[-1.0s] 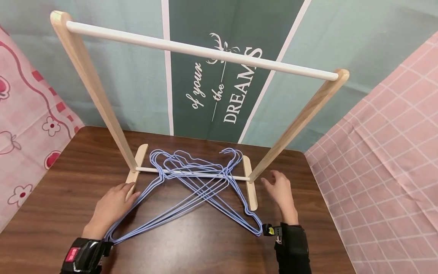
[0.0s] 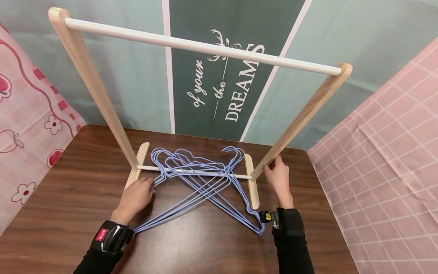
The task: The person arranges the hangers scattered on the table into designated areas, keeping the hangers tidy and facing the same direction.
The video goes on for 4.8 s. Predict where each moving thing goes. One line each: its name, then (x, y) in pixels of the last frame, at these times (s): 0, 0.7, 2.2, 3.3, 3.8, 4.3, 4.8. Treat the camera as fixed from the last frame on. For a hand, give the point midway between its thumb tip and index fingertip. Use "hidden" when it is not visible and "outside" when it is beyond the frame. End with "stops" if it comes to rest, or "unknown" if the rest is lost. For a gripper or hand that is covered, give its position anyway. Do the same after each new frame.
light blue wire hanger: (166, 194) (166, 194) (166, 195) (161, 194) (157, 194) (147, 192) (140, 187)
left hand: (154, 191) (156, 189) (156, 186) (151, 191) (143, 190) (138, 188) (128, 185)

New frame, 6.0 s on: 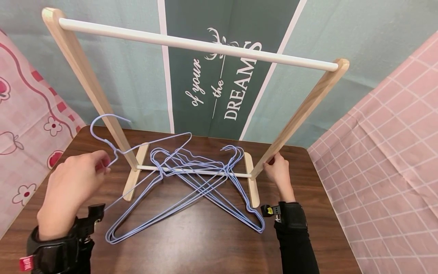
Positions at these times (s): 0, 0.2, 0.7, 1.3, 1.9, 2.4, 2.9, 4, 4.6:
light blue wire hanger: (123, 172) (118, 167) (109, 156) (100, 144) (93, 130) (85, 118) (83, 111) (91, 110) (92, 112)
left hand: (107, 169) (103, 165) (90, 154) (78, 139) (73, 123) (66, 109) (63, 100) (70, 94) (72, 99)

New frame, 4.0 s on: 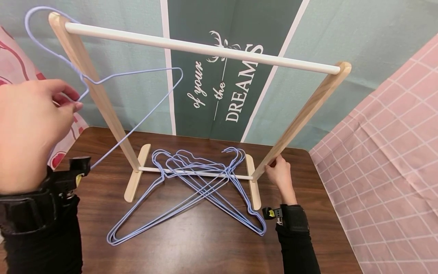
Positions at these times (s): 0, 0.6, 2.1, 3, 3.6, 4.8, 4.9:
left hand: (74, 95) (76, 100) (85, 99) (117, 122) (133, 138) (155, 173) (157, 174)

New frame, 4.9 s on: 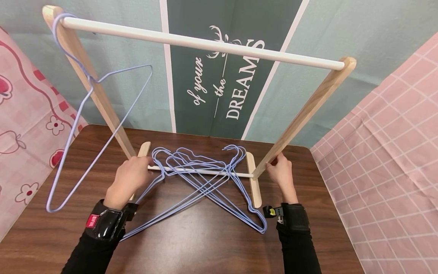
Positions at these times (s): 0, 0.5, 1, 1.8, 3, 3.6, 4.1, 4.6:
left hand: (156, 173) (152, 180) (153, 185) (154, 188) stops

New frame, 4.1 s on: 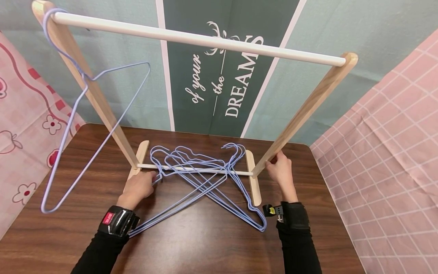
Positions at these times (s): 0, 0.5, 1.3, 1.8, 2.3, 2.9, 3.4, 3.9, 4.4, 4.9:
light blue wire hanger: (165, 192) (165, 192) (165, 192) (164, 191) (164, 192) (165, 192) (164, 192) (162, 191) (159, 191) (156, 189)
left hand: (153, 187) (153, 188) (154, 186) (153, 188) (152, 188) (153, 188) (152, 188) (150, 188) (147, 187) (143, 186)

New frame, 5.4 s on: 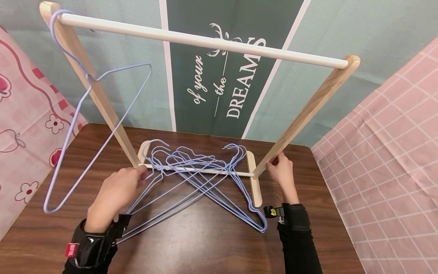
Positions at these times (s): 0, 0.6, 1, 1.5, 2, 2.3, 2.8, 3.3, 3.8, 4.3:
light blue wire hanger: (153, 185) (150, 181) (149, 179) (144, 175) (140, 170) (136, 165) (135, 159) (132, 150) (128, 144) (125, 139)
left hand: (145, 183) (141, 180) (138, 178) (133, 176) (128, 169) (124, 166) (120, 158) (117, 148) (112, 141) (109, 137)

